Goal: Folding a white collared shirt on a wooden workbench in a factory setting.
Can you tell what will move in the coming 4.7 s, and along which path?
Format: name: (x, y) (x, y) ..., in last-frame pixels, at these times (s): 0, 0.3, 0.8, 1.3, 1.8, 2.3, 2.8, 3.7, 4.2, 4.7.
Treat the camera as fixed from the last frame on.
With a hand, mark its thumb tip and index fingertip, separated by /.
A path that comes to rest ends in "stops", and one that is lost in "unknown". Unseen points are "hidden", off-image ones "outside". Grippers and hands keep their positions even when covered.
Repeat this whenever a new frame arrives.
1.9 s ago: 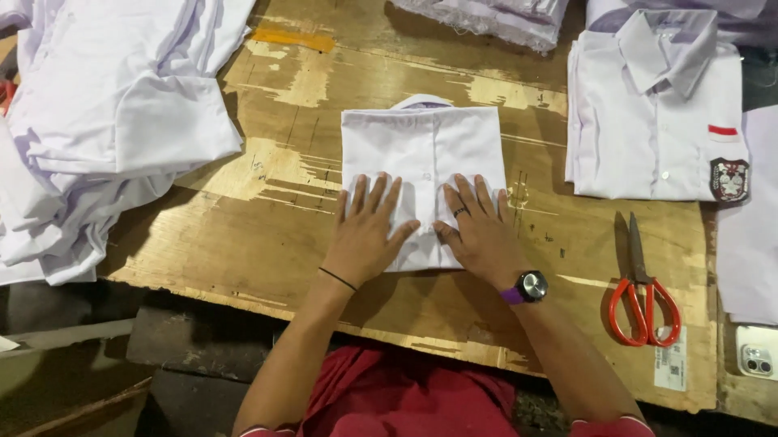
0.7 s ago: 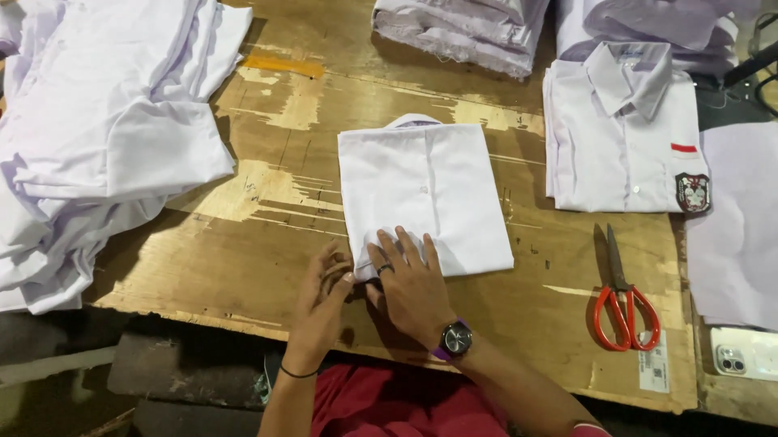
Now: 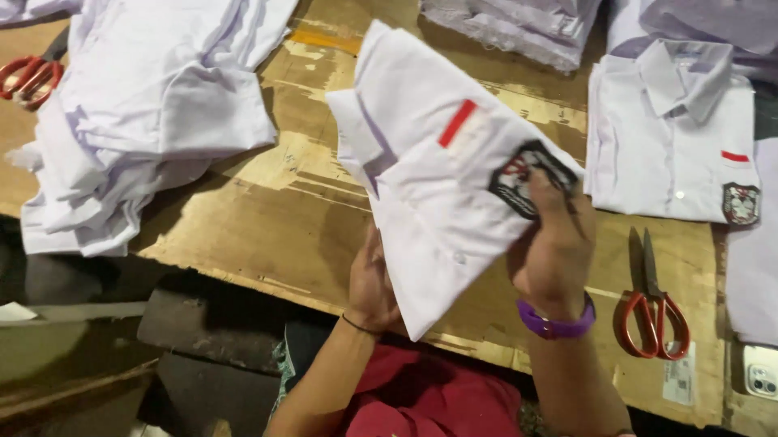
folded white collared shirt: (444, 180) (440, 225) (440, 231) (445, 219) (439, 215) (436, 213) (435, 215) (434, 211) (427, 214) (428, 216)
left hand: (376, 222)/(408, 216) (381, 228)/(357, 195) (375, 154)/(362, 134) (387, 150)/(373, 123) (488, 283)/(478, 232) (464, 278)/(455, 234) (471, 276)/(452, 232) (466, 249)/(450, 201) (466, 241)/(445, 196) (471, 241)/(439, 197)
right hand: (533, 173)/(519, 158) (532, 249)/(524, 232) (508, 188)/(521, 192) (520, 163)/(524, 166) (469, 219)/(477, 188) (449, 217)/(441, 198) (428, 184)/(441, 174) (463, 216)/(469, 190) (460, 209)/(481, 177) (458, 185)/(471, 161)

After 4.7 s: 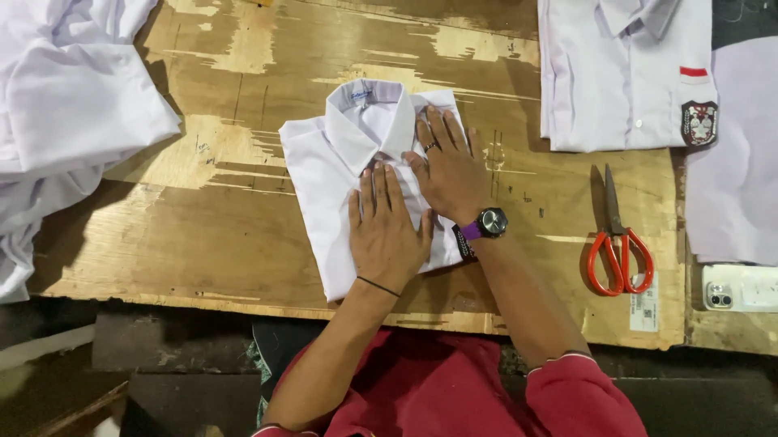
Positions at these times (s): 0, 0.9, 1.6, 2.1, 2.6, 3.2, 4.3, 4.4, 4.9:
folded white collared shirt: (379, 192) (393, 186) (388, 188) (387, 187) (387, 191) (389, 190) (395, 186) stops
left hand: (430, 213)/(388, 170) (286, 121)/(280, 127) (348, 100)/(322, 81) (345, 89)/(341, 84) (341, 91)/(351, 93) (331, 92)/(338, 94) (294, 124)/(293, 125) (295, 124)/(292, 126) (289, 134)/(272, 139)
right hand: (407, 152)/(418, 121) (451, 81)/(458, 92) (391, 93)/(413, 76) (390, 87)/(396, 83) (398, 88)/(392, 88) (404, 94)/(407, 91) (437, 91)/(441, 91) (439, 88)/(443, 89) (468, 104)/(476, 117)

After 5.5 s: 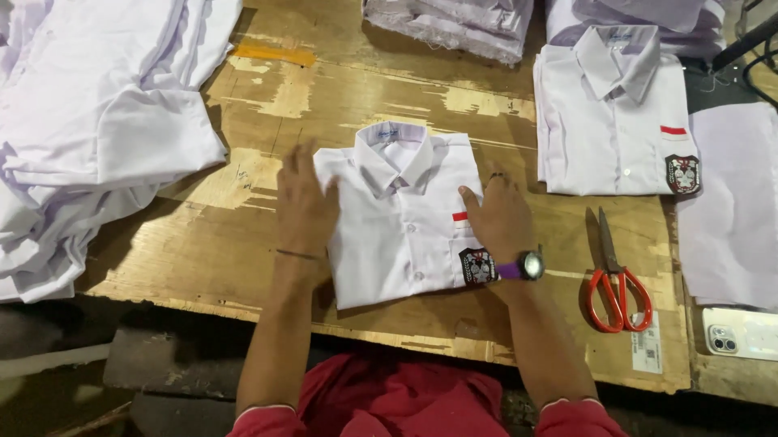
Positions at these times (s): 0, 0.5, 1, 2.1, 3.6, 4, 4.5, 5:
left hand: (336, 184)/(318, 145) (416, 264)/(409, 228) (413, 269)/(411, 232) (425, 274)/(412, 235) (347, 174)/(320, 151) (325, 196)/(298, 171) (341, 229)/(304, 203) (356, 232)/(326, 196)
right hand: (460, 188)/(486, 181) (422, 245)/(410, 220) (419, 233)/(397, 205) (409, 227)/(400, 201) (422, 158)/(432, 135) (467, 159)/(469, 143) (466, 211)/(484, 206) (457, 211)/(477, 196)

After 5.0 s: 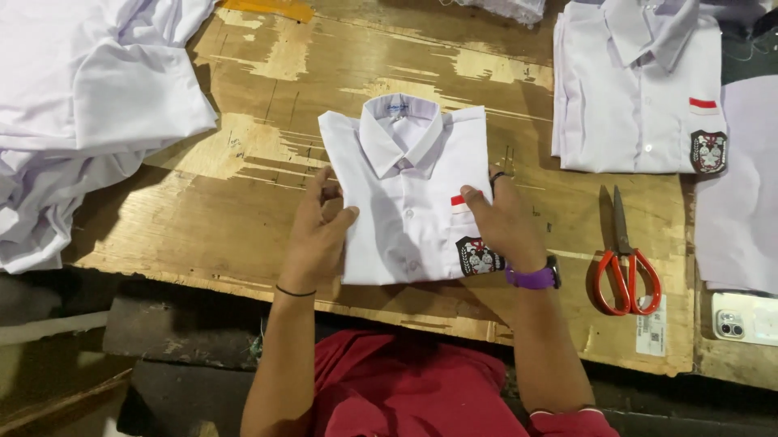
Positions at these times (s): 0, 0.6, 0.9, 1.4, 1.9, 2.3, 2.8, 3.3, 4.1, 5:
folded white collared shirt: (411, 194) (406, 199) (412, 195) (439, 103) (406, 170) stops
left hand: (356, 208)/(326, 168) (382, 188)/(347, 148) (349, 132)/(341, 128) (293, 107)/(286, 83) (318, 235)/(326, 233) (363, 249)/(396, 223) (394, 224)/(416, 184) (320, 92)/(298, 118) (326, 88)/(322, 101) (308, 106)/(301, 85)
right hand: (464, 189)/(485, 173) (444, 191)/(464, 164) (465, 135)/(477, 136) (555, 104)/(573, 74) (497, 220)/(498, 221) (464, 244)/(456, 227) (455, 248)/(445, 229) (498, 143)/(494, 152) (476, 97)/(485, 105) (505, 115)/(515, 106)

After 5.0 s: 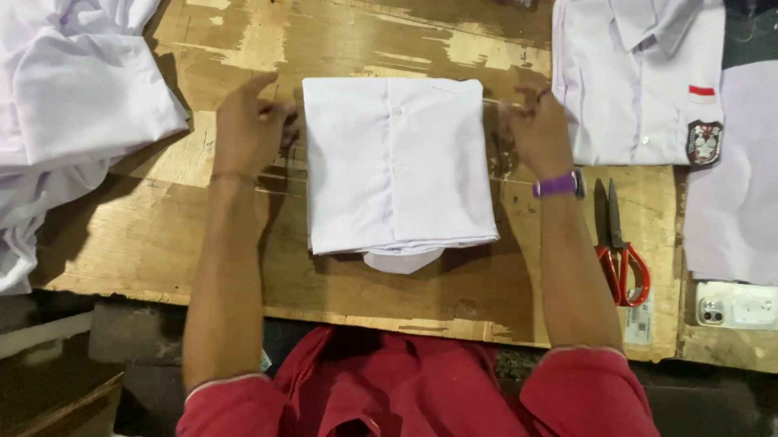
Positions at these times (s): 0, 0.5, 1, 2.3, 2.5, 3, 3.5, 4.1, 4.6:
folded white collared shirt: (399, 168) (401, 172) (415, 220) (410, 226) (429, 213) (635, 66) (632, 71) (627, 72) (657, 56)
left hand: (289, 104)/(280, 79) (337, 261)/(355, 223) (327, 251)/(336, 238) (343, 215)/(337, 217) (368, 196)/(365, 184) (574, 47)/(557, 57) (593, 72)/(580, 68) (580, 14)/(577, 25) (596, 153)/(637, 100)
right hand: (501, 107)/(511, 95) (494, 235)/(481, 219) (524, 248)/(529, 246) (489, 208)/(480, 224) (514, 193)/(505, 196) (748, 57)/(734, 67) (727, 63)/(741, 61) (710, 82)/(706, 91) (659, 124)/(690, 94)

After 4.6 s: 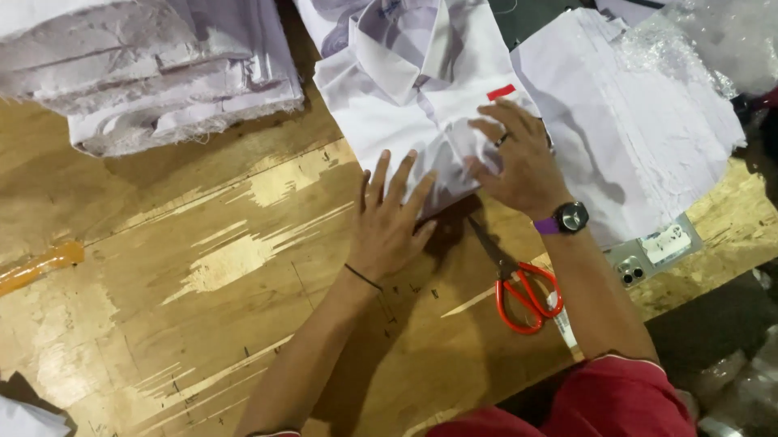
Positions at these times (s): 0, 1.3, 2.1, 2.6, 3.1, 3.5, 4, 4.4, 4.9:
folded white collared shirt: (425, 103) (421, 103) (451, 91) stops
left hand: (431, 216)/(426, 167) (428, 160)/(398, 112) (303, 335)/(271, 294) (248, 350)/(213, 310) (237, 352)/(208, 315) (239, 350)/(211, 316) (208, 354)/(173, 329) (207, 357)/(172, 332) (194, 380)/(150, 348)
right hand: (468, 157)/(475, 119) (450, 139)/(455, 94) (335, 289)/(338, 248) (316, 303)/(328, 259) (331, 288)/(334, 258) (332, 290)/(333, 259) (335, 290)/(330, 253) (331, 294)/(328, 255) (316, 299)/(316, 262)

